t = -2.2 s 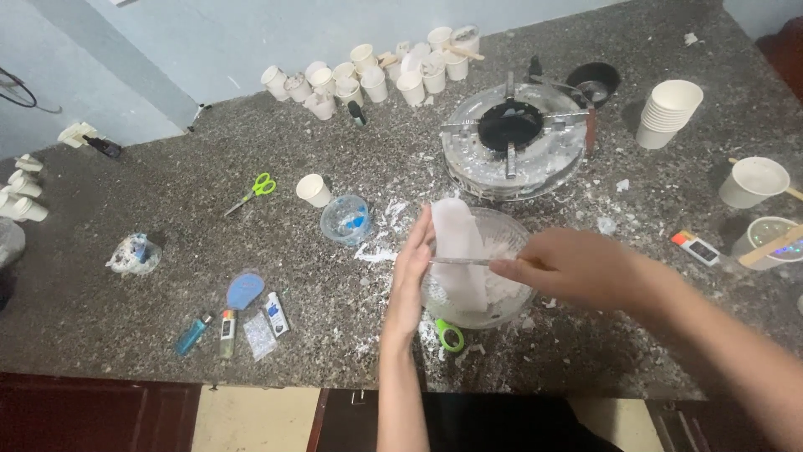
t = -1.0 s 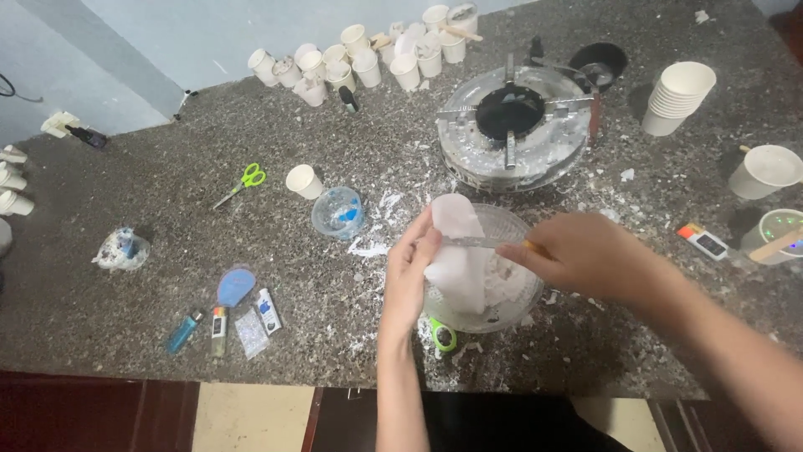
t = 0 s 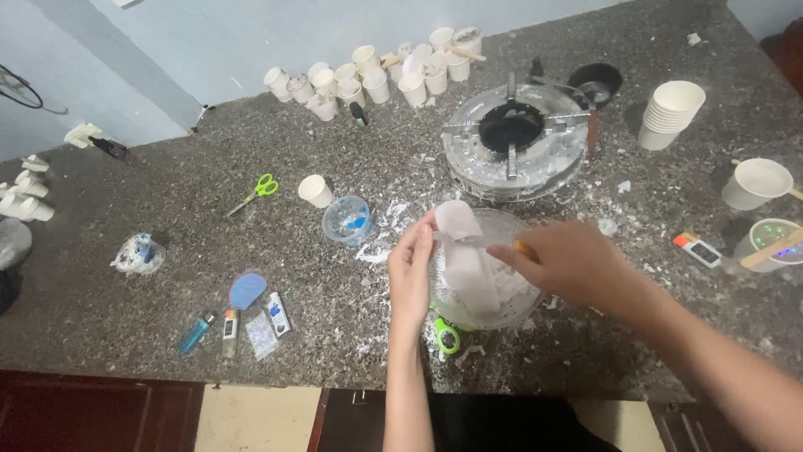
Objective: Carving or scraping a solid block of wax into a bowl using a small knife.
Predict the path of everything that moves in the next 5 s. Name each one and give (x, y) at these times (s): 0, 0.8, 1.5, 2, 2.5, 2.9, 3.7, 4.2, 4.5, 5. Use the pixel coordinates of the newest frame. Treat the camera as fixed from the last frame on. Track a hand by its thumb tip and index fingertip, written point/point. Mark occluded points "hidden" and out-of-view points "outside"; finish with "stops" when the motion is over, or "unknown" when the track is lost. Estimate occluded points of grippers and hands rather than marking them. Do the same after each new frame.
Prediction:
left hand: (427, 220)/(438, 208) (443, 244)/(438, 212) (438, 236)/(441, 210) (442, 232)/(442, 211) (439, 229)/(442, 208) (429, 234)/(430, 209) (440, 261)/(431, 213) (445, 246)/(432, 207) (441, 249)/(434, 207) (436, 247)/(440, 208)
right hand: (495, 252)/(538, 275) (503, 257)/(561, 282) (500, 246)/(553, 267) (497, 243)/(547, 266) (497, 239)/(550, 259) (504, 243)/(547, 270) (510, 237)/(564, 264) (515, 230)/(563, 263) (513, 237)/(564, 266) (507, 242)/(556, 264)

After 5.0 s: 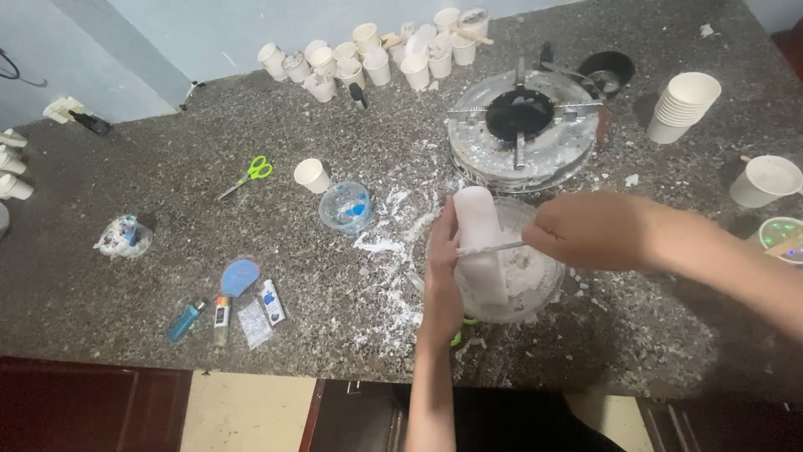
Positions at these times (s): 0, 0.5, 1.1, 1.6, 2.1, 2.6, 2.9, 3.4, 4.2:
white wax block: (481, 246) (481, 246) (480, 244) (479, 242) (483, 245) (491, 252) (490, 256) (492, 248) (504, 258)
small knife: (504, 246) (504, 245) (503, 237) (499, 227) (499, 223) (507, 213) (508, 210) (514, 208) (519, 207)
left hand: (449, 237)/(449, 195) (446, 234)/(451, 194) (449, 219)/(458, 191) (449, 213)/(463, 189) (451, 213)/(463, 191) (460, 214)/(468, 194) (471, 211)/(479, 193) (468, 206)/(475, 188) (509, 213)/(486, 189)
right hand: (519, 233)/(569, 257) (528, 232)/(567, 259) (527, 230)/(564, 259) (529, 219)/(564, 242) (545, 229)/(561, 232) (526, 214)/(557, 235) (530, 213)/(551, 235) (534, 205)/(546, 233) (541, 205)/(560, 240)

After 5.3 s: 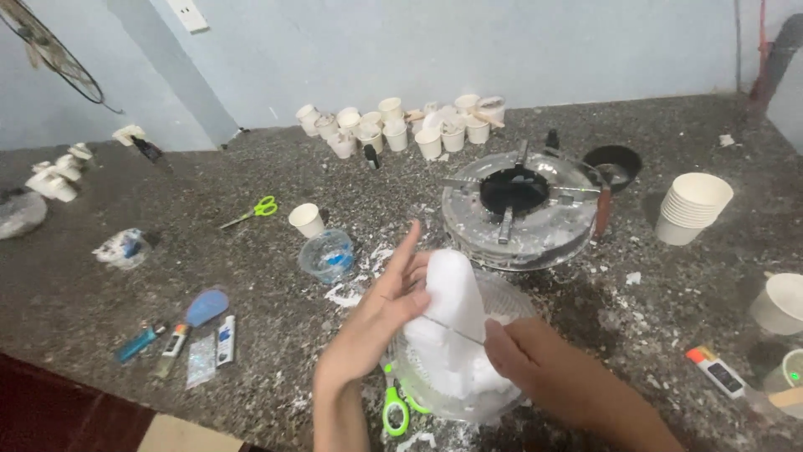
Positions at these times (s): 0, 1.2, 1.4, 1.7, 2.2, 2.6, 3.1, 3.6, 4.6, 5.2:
white wax block: (449, 311) (440, 324) (438, 325) (432, 326) (434, 326) (439, 328) (442, 333) (439, 332) (443, 334) (446, 343)
small knife: (467, 336) (470, 328) (471, 326) (471, 321) (472, 314) (475, 301) (474, 295) (473, 333) (473, 350) (477, 335)
left hand: (431, 293)/(418, 222) (437, 311)/(443, 240) (435, 312)/(442, 244) (436, 305)/(436, 248) (441, 297)/(433, 250) (442, 285)/(423, 254) (440, 285)/(430, 253) (427, 339)/(403, 237) (421, 342)/(376, 243) (429, 328)/(383, 239)
right hand: (480, 329)/(514, 369) (492, 319)/(533, 366) (492, 317)/(533, 367) (495, 311)/(533, 361) (499, 308)/(532, 354) (499, 292)/(530, 342) (494, 293)/(530, 341) (494, 319)/(530, 372) (497, 332)/(547, 364) (503, 320)/(552, 354)

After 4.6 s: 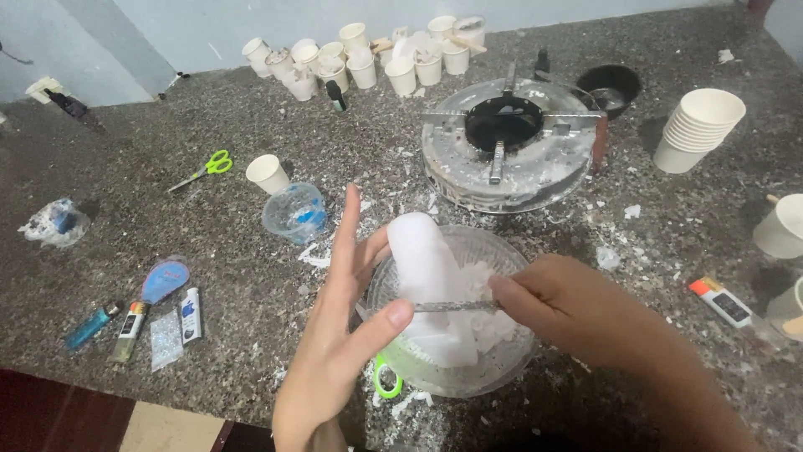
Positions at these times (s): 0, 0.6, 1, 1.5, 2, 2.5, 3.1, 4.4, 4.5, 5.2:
small knife: (464, 306) (467, 291) (459, 320) (464, 307) (469, 280) (468, 261) (469, 316) (469, 317) (468, 317) (458, 296)
left hand: (405, 299)/(348, 192) (414, 283)/(358, 189) (396, 301)/(346, 188) (413, 283)/(340, 191) (419, 266)/(341, 181) (407, 256)/(354, 188) (406, 311)/(330, 199) (437, 314)/(342, 196) (436, 313)/(345, 197) (392, 291)/(326, 195)
right hand: (489, 286)/(542, 315) (495, 273)/(547, 305) (485, 296)/(543, 332) (488, 289)/(542, 320) (495, 264)/(545, 298) (500, 244)/(540, 292) (492, 294)/(552, 338) (499, 292)/(557, 317) (498, 291)/(558, 318) (492, 276)/(549, 310)

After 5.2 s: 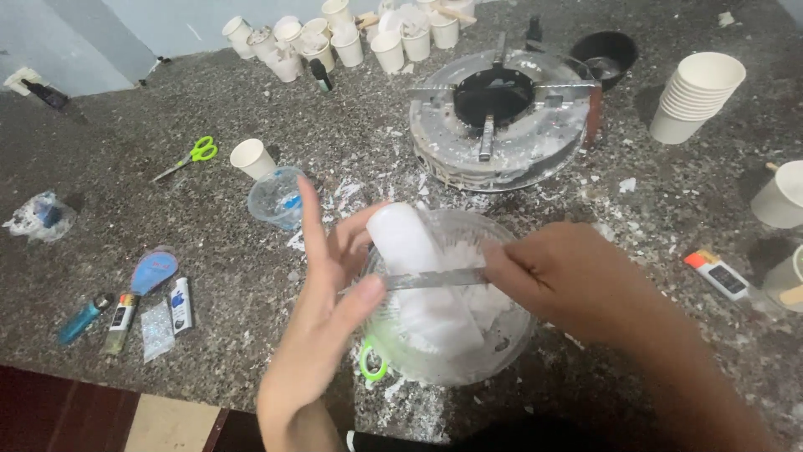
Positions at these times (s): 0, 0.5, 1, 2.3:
white wax block: (423, 279) (432, 279) (441, 273) (443, 278)
small knife: (449, 277) (445, 296) (449, 296) (464, 276)
left hand: (372, 274)/(303, 176) (394, 355)/(334, 183) (389, 291)/(349, 175) (425, 260)/(360, 174)
right hand: (484, 256)/(543, 289) (480, 271)/(544, 306) (475, 276)/(538, 326) (492, 261)/(555, 309)

